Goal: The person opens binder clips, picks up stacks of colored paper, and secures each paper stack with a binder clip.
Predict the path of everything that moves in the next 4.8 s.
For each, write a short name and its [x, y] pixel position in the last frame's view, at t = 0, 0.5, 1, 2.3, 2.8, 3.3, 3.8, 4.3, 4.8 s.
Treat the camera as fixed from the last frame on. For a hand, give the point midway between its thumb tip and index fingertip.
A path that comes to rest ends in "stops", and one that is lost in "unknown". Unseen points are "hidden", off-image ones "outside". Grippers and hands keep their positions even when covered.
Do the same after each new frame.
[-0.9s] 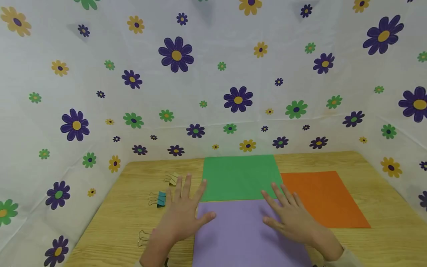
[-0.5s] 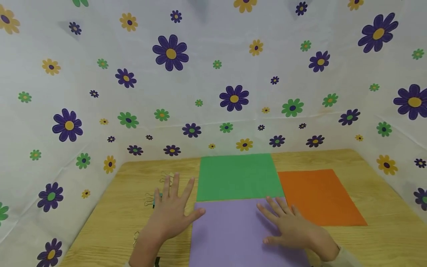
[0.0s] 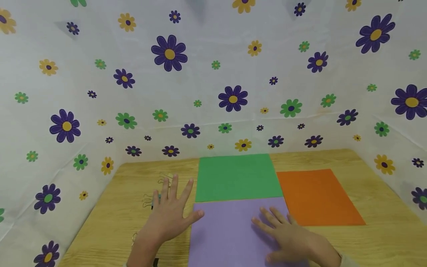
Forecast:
pink binder clip: [147, 241] [147, 241] [147, 241] [147, 241] [152, 243] [153, 241] [155, 235] [157, 230] [160, 226]
left hand: [193, 191] [191, 193] [189, 197] [143, 231] [147, 237] [146, 237] unknown

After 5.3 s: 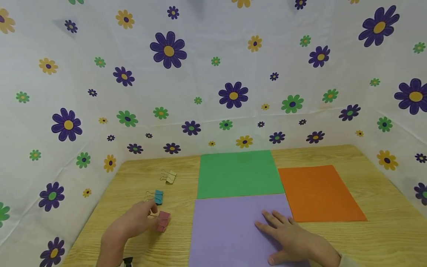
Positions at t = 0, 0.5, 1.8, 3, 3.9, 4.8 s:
pink binder clip: [163, 222] [165, 218] [174, 183] [169, 168] [165, 163] [156, 159]
left hand: [156, 212] [158, 215] [168, 184] [164, 169] [161, 165] [153, 162]

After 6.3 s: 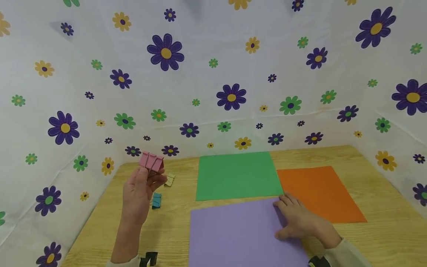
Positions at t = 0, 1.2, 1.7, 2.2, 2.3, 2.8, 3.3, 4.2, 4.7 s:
pink binder clip: [151, 162] [152, 162] [150, 162] [152, 162] [151, 161] [149, 161] [145, 161] [140, 161] [140, 161]
purple paper stack: [242, 235] [243, 232] [243, 231] [243, 232] [243, 231] [243, 229] [242, 229] [245, 227] [246, 225]
right hand: [264, 215] [263, 208] [265, 203] [264, 213] [265, 216] [266, 212] [269, 196] stops

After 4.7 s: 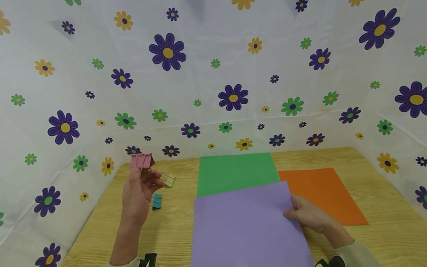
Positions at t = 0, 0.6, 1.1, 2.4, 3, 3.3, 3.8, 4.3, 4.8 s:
pink binder clip: [141, 162] [145, 162] [145, 163] [160, 160] [161, 160] [175, 168] [182, 170] [178, 168] [179, 169]
purple paper stack: [248, 227] [249, 222] [247, 204] [261, 164] [261, 167] [262, 168] [266, 170] [263, 170] [262, 173]
left hand: [144, 164] [147, 165] [146, 166] [156, 163] [158, 163] [168, 168] [173, 171] [167, 166] [168, 167]
right hand: [269, 199] [271, 193] [272, 181] [294, 160] [294, 161] [295, 161] [300, 160] [297, 156] [296, 151]

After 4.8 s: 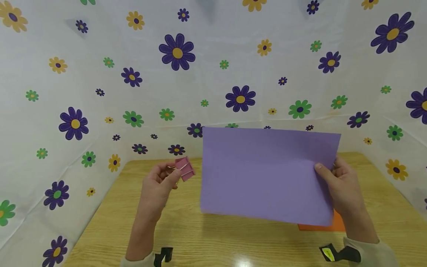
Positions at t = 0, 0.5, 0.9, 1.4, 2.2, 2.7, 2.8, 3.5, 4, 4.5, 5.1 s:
pink binder clip: [185, 168] [176, 162] [181, 166] [188, 171] [191, 178] [192, 179] [193, 179] [195, 183] [198, 184] [200, 186] [201, 186]
purple paper stack: [268, 175] [267, 175] [268, 175] [268, 175] [270, 177] [272, 179] [271, 179] [269, 181] [267, 182] [264, 184] [264, 185]
left hand: [174, 166] [169, 165] [173, 168] [177, 172] [180, 178] [181, 179] [181, 179] [185, 180] [188, 180] stops

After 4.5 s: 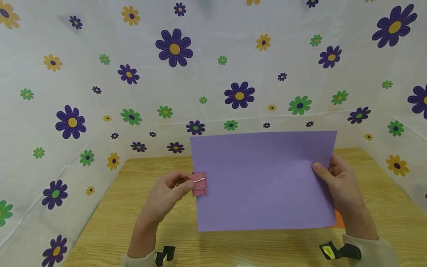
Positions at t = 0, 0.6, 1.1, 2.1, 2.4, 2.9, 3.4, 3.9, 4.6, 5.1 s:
purple paper stack: [264, 182] [263, 182] [264, 182] [262, 184] [261, 183] [260, 182] [258, 181] [257, 181] stops
right hand: [299, 155] [299, 155] [299, 155] [297, 156] [296, 156] [295, 157] [294, 158] [294, 158] [292, 160] [290, 161]

